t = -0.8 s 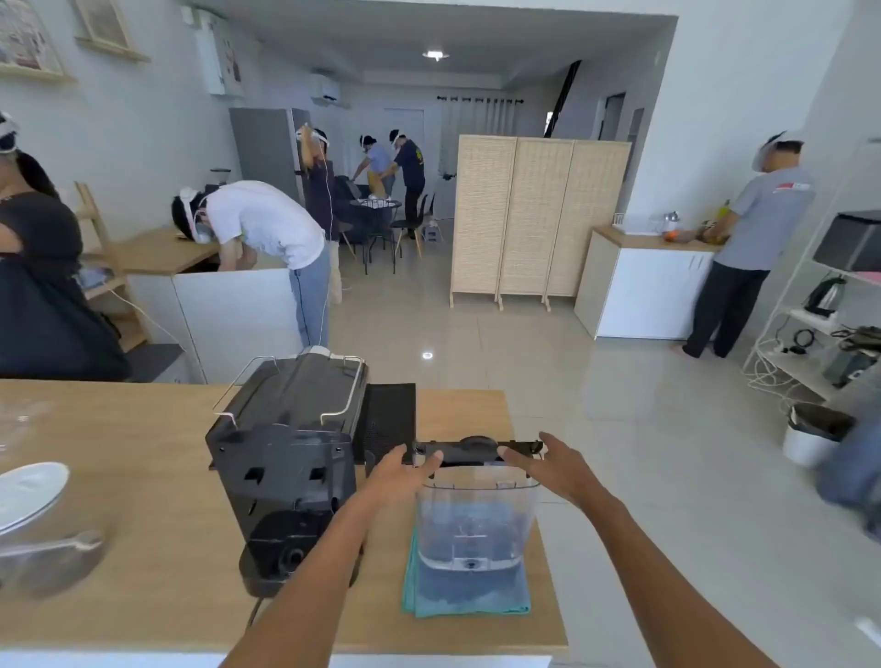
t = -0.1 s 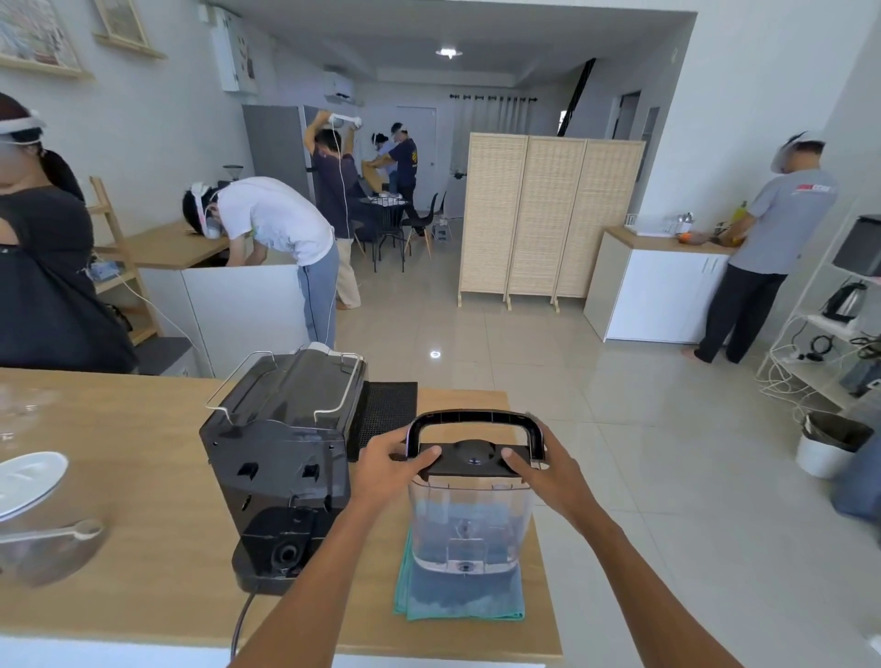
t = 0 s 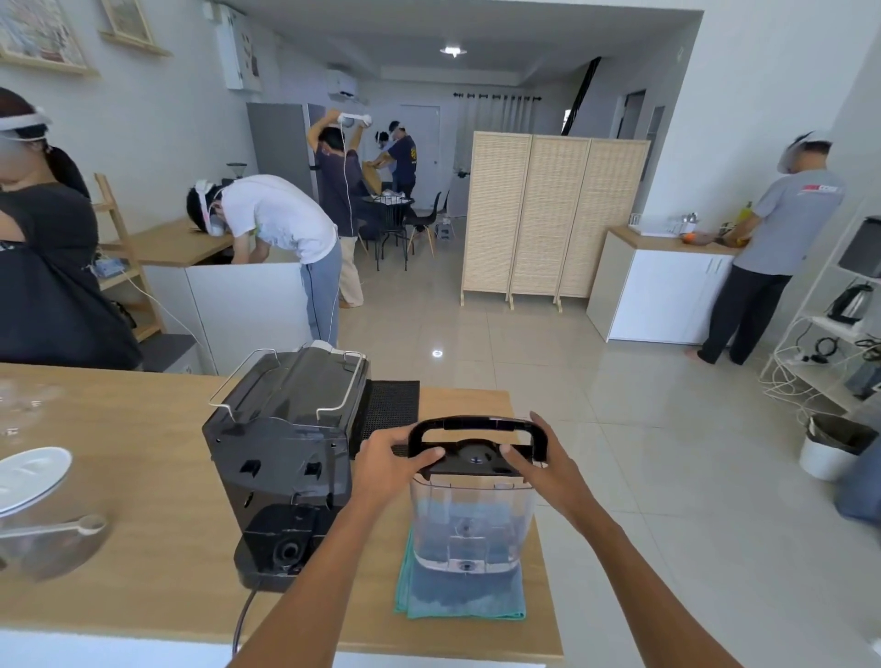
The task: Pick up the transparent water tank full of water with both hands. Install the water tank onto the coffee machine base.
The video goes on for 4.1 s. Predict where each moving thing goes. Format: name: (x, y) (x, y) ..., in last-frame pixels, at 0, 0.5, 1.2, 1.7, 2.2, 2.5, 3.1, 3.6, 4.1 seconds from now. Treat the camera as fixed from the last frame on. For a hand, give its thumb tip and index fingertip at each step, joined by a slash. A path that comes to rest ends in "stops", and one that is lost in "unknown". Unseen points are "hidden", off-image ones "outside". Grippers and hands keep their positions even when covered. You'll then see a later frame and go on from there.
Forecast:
transparent water tank with black lid: (471, 510) (472, 504) (473, 508) (473, 507) (461, 487) (398, 480) (260, 470) (241, 474) (250, 492)
left hand: (442, 453)/(431, 429) (438, 420)/(426, 408) (456, 472)/(415, 419) (456, 511)/(413, 426) (437, 489)/(387, 402) (365, 476)/(302, 387) (225, 468)/(172, 386) (228, 470)/(179, 396) (228, 487)/(184, 422)
right hand: (505, 445)/(526, 412) (516, 421)/(532, 406) (506, 475)/(537, 430) (500, 520)/(530, 441) (496, 497)/(529, 410) (435, 486)/(481, 388) (300, 476)/(356, 390) (269, 473)/(324, 397) (283, 494)/(336, 426)

